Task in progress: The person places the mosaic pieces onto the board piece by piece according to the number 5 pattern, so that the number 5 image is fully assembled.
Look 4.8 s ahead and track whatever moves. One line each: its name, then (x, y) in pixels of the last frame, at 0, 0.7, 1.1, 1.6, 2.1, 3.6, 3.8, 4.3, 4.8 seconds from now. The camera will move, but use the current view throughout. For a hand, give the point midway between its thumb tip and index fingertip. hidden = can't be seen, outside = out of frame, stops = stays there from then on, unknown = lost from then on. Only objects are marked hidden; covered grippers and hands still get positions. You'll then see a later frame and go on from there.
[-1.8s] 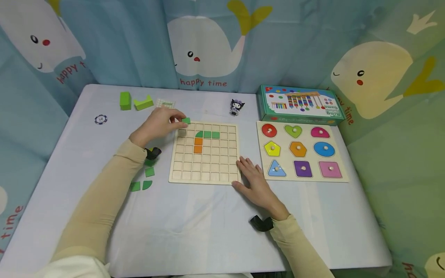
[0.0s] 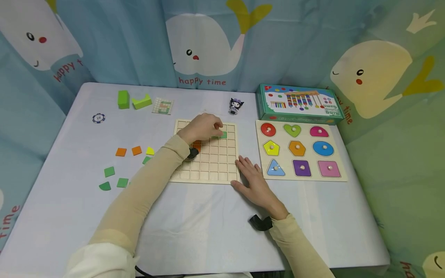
orange square mosaic tile: (121, 152) (121, 152) (121, 152) (121, 152) (120, 151) (187, 139) (197, 140) (206, 147) (206, 149)
left hand: (231, 131) (165, 125) (135, 136) (129, 154) (128, 152) (196, 142) (206, 142) (215, 148) (215, 150)

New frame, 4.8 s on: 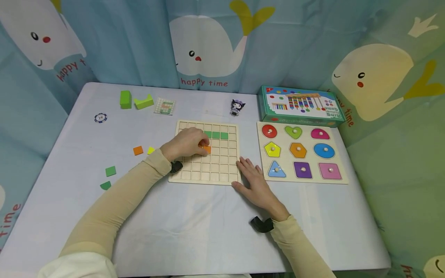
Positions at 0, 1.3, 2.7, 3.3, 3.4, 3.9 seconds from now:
orange square mosaic tile: (138, 151) (138, 151) (142, 144) (161, 140) (166, 140) (192, 141)
left hand: (216, 150) (148, 148) (150, 146) (170, 142) (175, 142) (200, 144)

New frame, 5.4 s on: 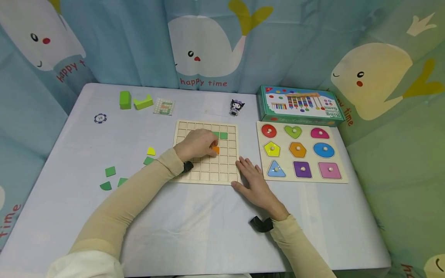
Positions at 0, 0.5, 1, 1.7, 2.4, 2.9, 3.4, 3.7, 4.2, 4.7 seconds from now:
yellow quarter-circle mosaic tile: (151, 151) (151, 151) (151, 151) (151, 151) (151, 149) (154, 146) (185, 145) (211, 145) (224, 148) (224, 151)
left hand: (225, 151) (213, 144) (173, 141) (157, 150) (158, 149) (161, 147) (191, 147) (216, 146) (230, 149) (230, 152)

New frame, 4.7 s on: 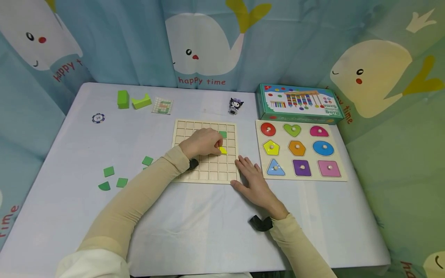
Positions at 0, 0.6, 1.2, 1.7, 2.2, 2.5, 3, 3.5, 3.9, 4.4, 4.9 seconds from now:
green square mosaic tile: (147, 161) (147, 161) (147, 161) (147, 161) (148, 161) (148, 155) (175, 150) (214, 158) (223, 158) stops
left hand: (229, 151) (223, 147) (169, 148) (154, 161) (154, 162) (155, 157) (182, 153) (220, 159) (229, 159) (232, 158) (192, 153)

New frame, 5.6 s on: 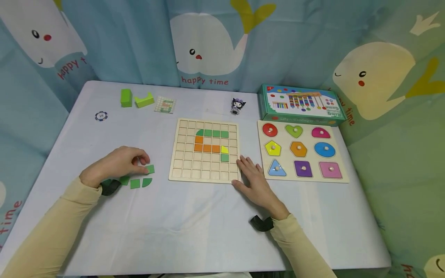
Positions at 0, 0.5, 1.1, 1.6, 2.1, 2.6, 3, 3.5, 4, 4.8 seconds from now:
green square mosaic tile: (149, 169) (148, 166) (155, 161) (206, 160) (224, 166) stops
green quarter-circle mosaic tile: (147, 182) (147, 182) (147, 182) (147, 182) (147, 182) (147, 182) (147, 182) (147, 182) (149, 180) (213, 175)
left hand: (157, 168) (156, 168) (162, 162) (212, 163) (228, 167) (230, 167) (201, 160) (158, 177) (156, 182) (220, 177)

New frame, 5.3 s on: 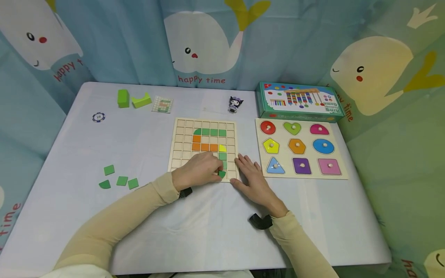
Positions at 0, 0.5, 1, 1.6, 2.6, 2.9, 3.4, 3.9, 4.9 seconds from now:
green square mosaic tile: (133, 183) (133, 183) (133, 183) (133, 183) (191, 174) (208, 173) (214, 174) stops
left hand: (229, 177) (230, 177) (179, 171) (141, 185) (197, 176) (214, 174) (220, 175) (193, 170) (130, 181)

